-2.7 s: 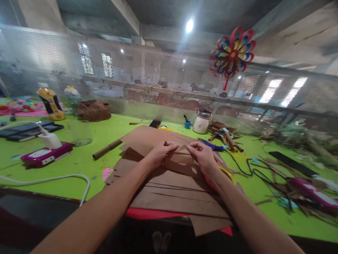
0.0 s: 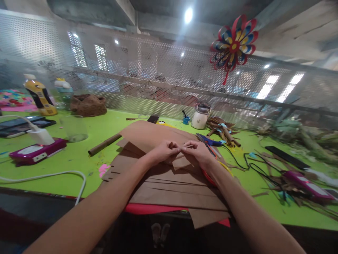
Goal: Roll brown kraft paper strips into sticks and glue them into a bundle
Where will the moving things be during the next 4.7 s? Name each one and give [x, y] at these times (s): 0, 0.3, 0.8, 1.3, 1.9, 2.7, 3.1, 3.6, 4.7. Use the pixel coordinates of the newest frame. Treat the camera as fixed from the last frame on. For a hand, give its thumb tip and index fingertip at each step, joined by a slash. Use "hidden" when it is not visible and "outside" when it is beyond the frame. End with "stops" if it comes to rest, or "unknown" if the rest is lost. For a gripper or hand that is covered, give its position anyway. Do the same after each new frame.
small brown kraft paper piece: [181, 159] [181, 159] [183, 159] [182, 162] [183, 160] [182, 162] [182, 162] [186, 158] [191, 147]
left hand: [184, 150]/[179, 155] [184, 150]/[179, 154] [183, 150]/[180, 154] [185, 151]/[181, 155] [186, 151]/[179, 155] [184, 150]/[180, 155] [185, 150]/[179, 155] [185, 150]/[178, 154] [180, 146]/[178, 147]
right hand: [184, 149]/[184, 149] [184, 149]/[185, 149] [186, 148]/[186, 148] [185, 149]/[186, 151] [186, 147]/[187, 149] [184, 148]/[185, 150] [184, 147]/[185, 150] [187, 146]/[189, 147] [197, 138]/[192, 136]

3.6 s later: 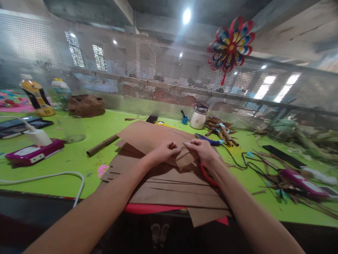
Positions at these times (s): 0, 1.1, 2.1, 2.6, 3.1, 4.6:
small brown kraft paper piece: [185, 157] [189, 147] [180, 155] [179, 144] [179, 154] [179, 158]
left hand: [183, 150]/[177, 153] [179, 146]/[177, 147] [183, 150]/[178, 151] [177, 145]/[178, 142] unknown
right hand: [186, 145]/[188, 147] [196, 137]/[191, 136] [183, 151]/[184, 155] [187, 147]/[186, 143] [184, 150]/[181, 148] [183, 149]/[183, 151]

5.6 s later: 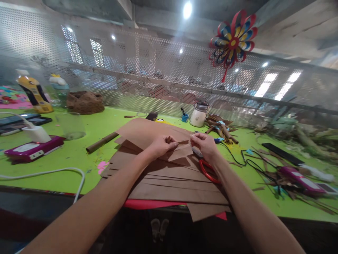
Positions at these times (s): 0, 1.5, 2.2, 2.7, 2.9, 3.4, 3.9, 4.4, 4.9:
small brown kraft paper piece: [182, 150] [179, 154] [180, 153] [183, 148] [184, 147] [184, 146] [186, 143] [179, 147] [179, 149]
right hand: [190, 137]/[190, 140] [183, 143]/[181, 146] [184, 143]/[184, 144] [189, 138]/[189, 140] [190, 137]/[190, 139] [192, 135]/[190, 137] [194, 136]/[190, 133] [187, 144]/[184, 146] [184, 146]/[183, 147]

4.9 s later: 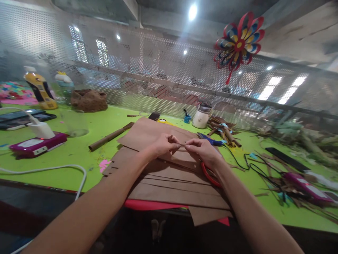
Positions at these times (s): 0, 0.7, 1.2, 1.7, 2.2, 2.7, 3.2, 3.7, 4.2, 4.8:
right hand: [187, 148]/[186, 148] [185, 150]/[182, 147] [185, 149]/[181, 147] [187, 148]/[185, 146] [188, 146]/[187, 144] [187, 145]/[187, 145] [188, 144]/[187, 146] [198, 136]/[196, 141] [189, 143]/[189, 143] [190, 143]/[189, 143]

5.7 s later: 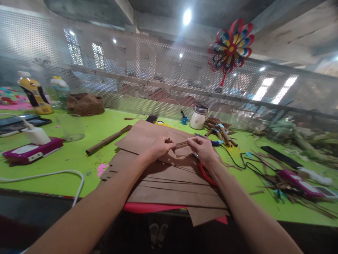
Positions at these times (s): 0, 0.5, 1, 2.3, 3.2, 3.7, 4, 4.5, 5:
right hand: [189, 141]/[188, 142] [188, 142]/[187, 145] [190, 149]/[185, 142] [187, 147]/[185, 143] [184, 149]/[180, 148] [186, 150]/[181, 143] [185, 146]/[183, 148] stops

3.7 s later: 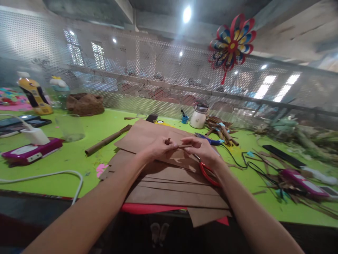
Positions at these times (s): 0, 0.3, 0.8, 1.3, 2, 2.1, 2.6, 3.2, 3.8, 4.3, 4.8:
left hand: [180, 146]/[173, 152] [181, 146]/[178, 151] [181, 147]/[180, 149] [181, 146]/[179, 150] [181, 147]/[177, 151] [180, 147]/[177, 151] [178, 149]/[173, 151] [175, 149]/[176, 150] [177, 149]/[178, 149] [179, 139]/[176, 146] [179, 144]/[175, 148]
right hand: [186, 150]/[181, 143] [185, 146]/[183, 148] [185, 146]/[184, 147] [184, 147]/[183, 147] [189, 144]/[188, 146] [188, 144]/[188, 146] [189, 143]/[190, 147] [190, 142]/[191, 147] [189, 148]/[184, 142] [184, 150]/[182, 152] [185, 148]/[181, 148]

